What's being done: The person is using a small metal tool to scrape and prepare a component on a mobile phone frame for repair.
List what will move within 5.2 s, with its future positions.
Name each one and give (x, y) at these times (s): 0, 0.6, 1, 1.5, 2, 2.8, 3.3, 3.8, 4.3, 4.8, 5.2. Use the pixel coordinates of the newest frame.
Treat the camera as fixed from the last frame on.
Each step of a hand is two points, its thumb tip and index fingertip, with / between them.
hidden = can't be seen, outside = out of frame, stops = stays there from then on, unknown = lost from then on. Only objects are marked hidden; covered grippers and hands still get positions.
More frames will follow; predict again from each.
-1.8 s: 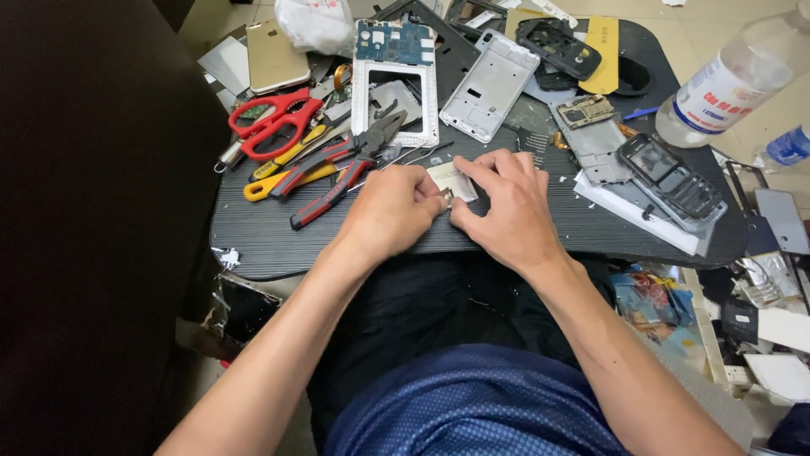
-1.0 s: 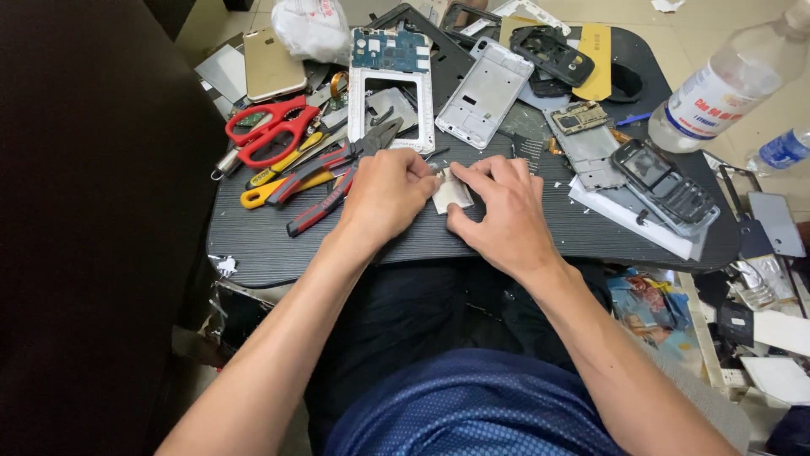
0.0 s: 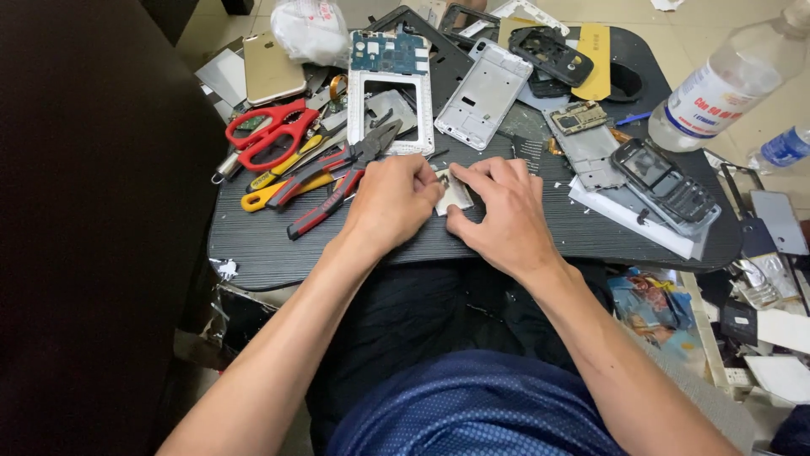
double-edge razor blade: (443, 184) (442, 188) (439, 180) (426, 165) (430, 176) (427, 175) (428, 176) (427, 182) (435, 189) (437, 195) (442, 208)
left hand: (430, 192)/(431, 195) (430, 195)/(431, 201) (428, 192)/(428, 196) (417, 173)/(417, 172) (419, 187)/(420, 186) (418, 185)/(418, 189) (414, 185)/(415, 196) (412, 188)/(415, 200) (419, 193)/(420, 204) (423, 198)/(427, 208) (427, 213)/(428, 221)
right hand: (447, 209)/(452, 170) (448, 208)/(451, 170) (447, 210)/(449, 170) (487, 190)/(469, 156) (456, 207)/(445, 176) stops

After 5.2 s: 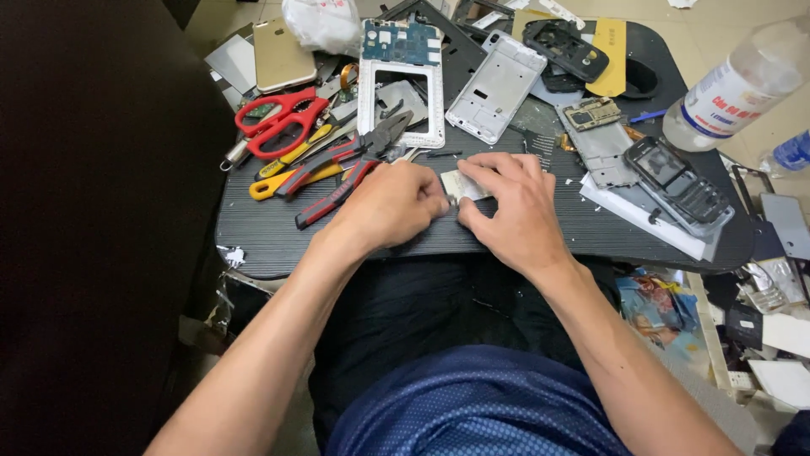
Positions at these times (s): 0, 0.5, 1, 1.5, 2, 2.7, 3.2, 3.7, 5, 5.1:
double-edge razor blade: (452, 200) (448, 190) (450, 186) (446, 175) (443, 198) hidden hidden hidden hidden hidden
left hand: (437, 204)/(437, 213) (435, 192)/(437, 201) (435, 191)/(437, 198) (433, 176)/(432, 190) (432, 194)/(434, 203) (437, 166)/(432, 167) (448, 176)/(448, 182) (453, 172)/(452, 175) (450, 191)/(449, 194) (453, 182)/(452, 189)

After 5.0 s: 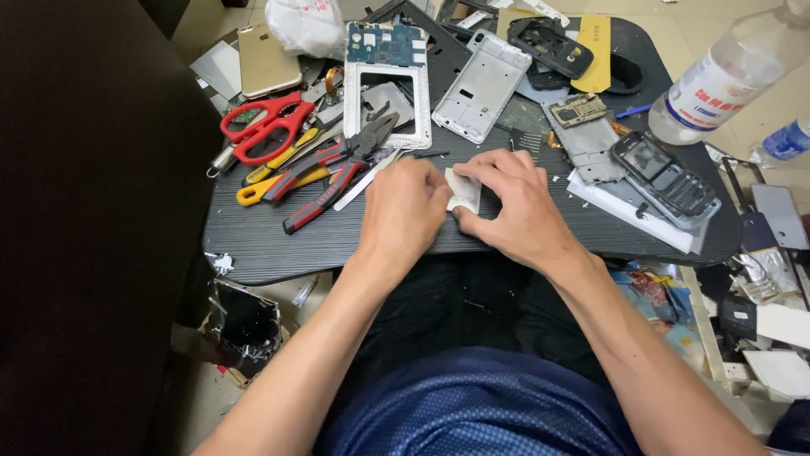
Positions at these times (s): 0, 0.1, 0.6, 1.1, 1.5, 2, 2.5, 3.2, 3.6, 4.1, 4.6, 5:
left hand: (440, 193)/(439, 196) (443, 184)/(441, 191) (435, 199)/(433, 208) (437, 191)/(431, 196) (440, 173)/(426, 192) (445, 181)/(425, 204) (446, 175)/(426, 197) (435, 191)/(433, 200) (432, 189)/(425, 192) (438, 173)/(418, 172) (446, 205)/(447, 183) (449, 226)/(450, 181)
right hand: (450, 211)/(453, 172) (449, 212)/(454, 173) (451, 211)/(456, 172) (449, 215)/(453, 176) (450, 213)/(452, 178) (451, 214)/(453, 177) (452, 215)/(453, 177) (450, 210)/(462, 162) (453, 211)/(460, 161) (452, 211)/(461, 157) (455, 214)/(469, 151) (455, 211)/(468, 148)

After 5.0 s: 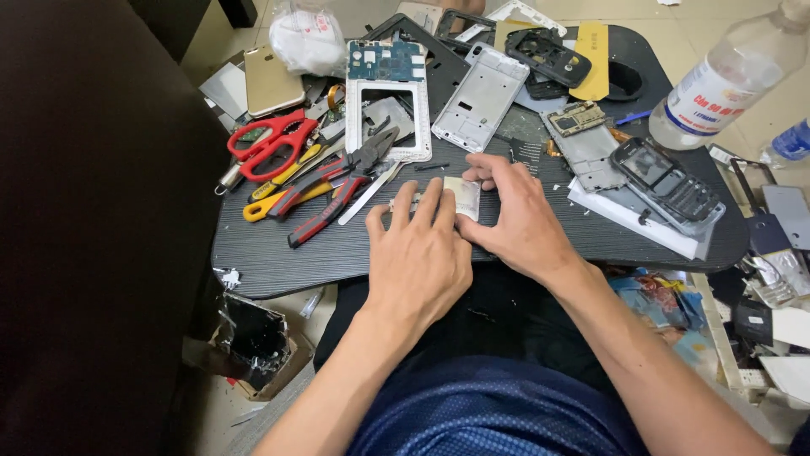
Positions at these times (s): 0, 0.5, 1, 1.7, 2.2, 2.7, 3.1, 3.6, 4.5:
left hand: (449, 237)/(450, 192) (454, 248)/(450, 197) (453, 249)/(452, 202) (461, 250)/(450, 204) (460, 219)/(448, 178) (458, 195)/(454, 179) (449, 187)/(447, 174) (455, 183)/(443, 186) (445, 192)/(439, 206)
right hand: (456, 221)/(467, 159) (460, 220)/(464, 170) (468, 217)/(469, 170) (467, 217)/(471, 170) (468, 218)/(469, 170) (467, 217)/(471, 168) (472, 215)/(470, 170) (464, 214)/(471, 172) (462, 213)/(472, 170)

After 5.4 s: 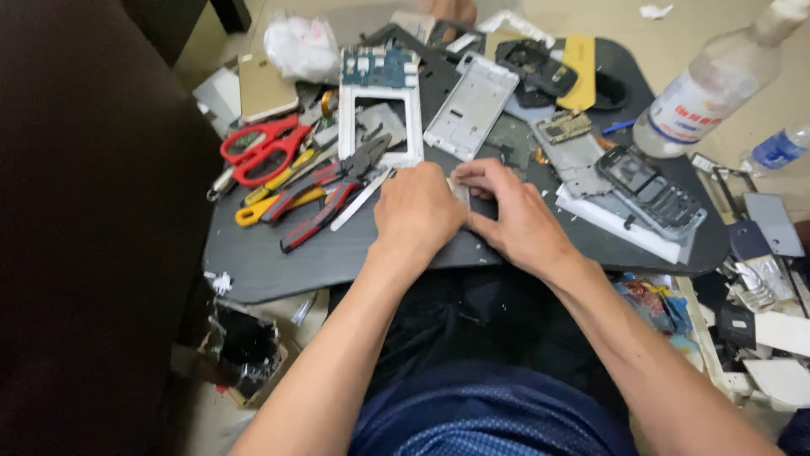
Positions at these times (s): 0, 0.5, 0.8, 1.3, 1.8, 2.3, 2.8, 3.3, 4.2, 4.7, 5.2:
silver metal tweezers: (362, 199) (362, 199) (362, 199) (362, 199) (364, 199) (345, 208) (351, 201) (410, 208) (417, 219) (409, 216) (415, 212)
left hand: (444, 197)/(435, 201) (381, 179)/(387, 167) (391, 204)/(391, 203) (360, 206)/(357, 198) (369, 213)/(364, 208) (363, 224)/(360, 210) (379, 200)/(372, 203) (423, 206)/(412, 211) (433, 220)/(419, 228) (420, 218)/(408, 222) (427, 213)/(414, 218)
right hand: (448, 217)/(457, 172) (484, 207)/(471, 167) (446, 218)/(473, 190) (475, 188)/(481, 186) (489, 192)/(490, 198) (456, 214)/(481, 188) (452, 217)/(478, 191) (454, 222)/(475, 194) (457, 219)/(477, 193) (456, 217)/(475, 193) (454, 220)/(475, 181)

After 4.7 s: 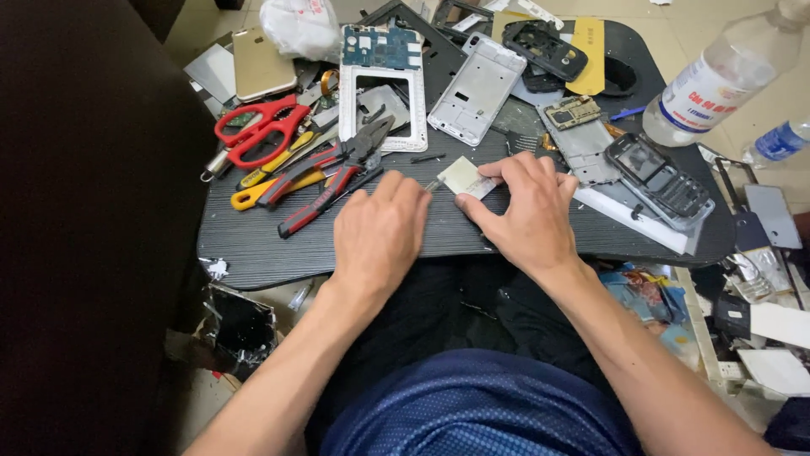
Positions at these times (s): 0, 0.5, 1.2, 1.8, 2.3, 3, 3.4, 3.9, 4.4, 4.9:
small white rectangular screen panel: (467, 180) (469, 175) (452, 171) (456, 175) stops
silver metal tweezers: (432, 187) (438, 184) (441, 194) (424, 183) (425, 176) (429, 165) (437, 166) (434, 160) (430, 153) (438, 160)
left hand: (426, 198)/(412, 202) (433, 193)/(419, 198) (442, 196)/(439, 195) (438, 189)/(431, 190) (433, 175)/(425, 184) (436, 175)/(437, 162) (451, 166)/(443, 146) (443, 166)/(432, 154) (435, 156)/(428, 149) (447, 167)/(440, 159)
right hand: (461, 198)/(482, 174) (460, 201)/(482, 162) (468, 183)/(464, 180) (485, 175)/(481, 174) (451, 201)/(466, 182) (483, 177)/(490, 171) (485, 166)/(478, 154) (482, 164)/(468, 147) (488, 159)/(472, 150) (479, 162)/(466, 154)

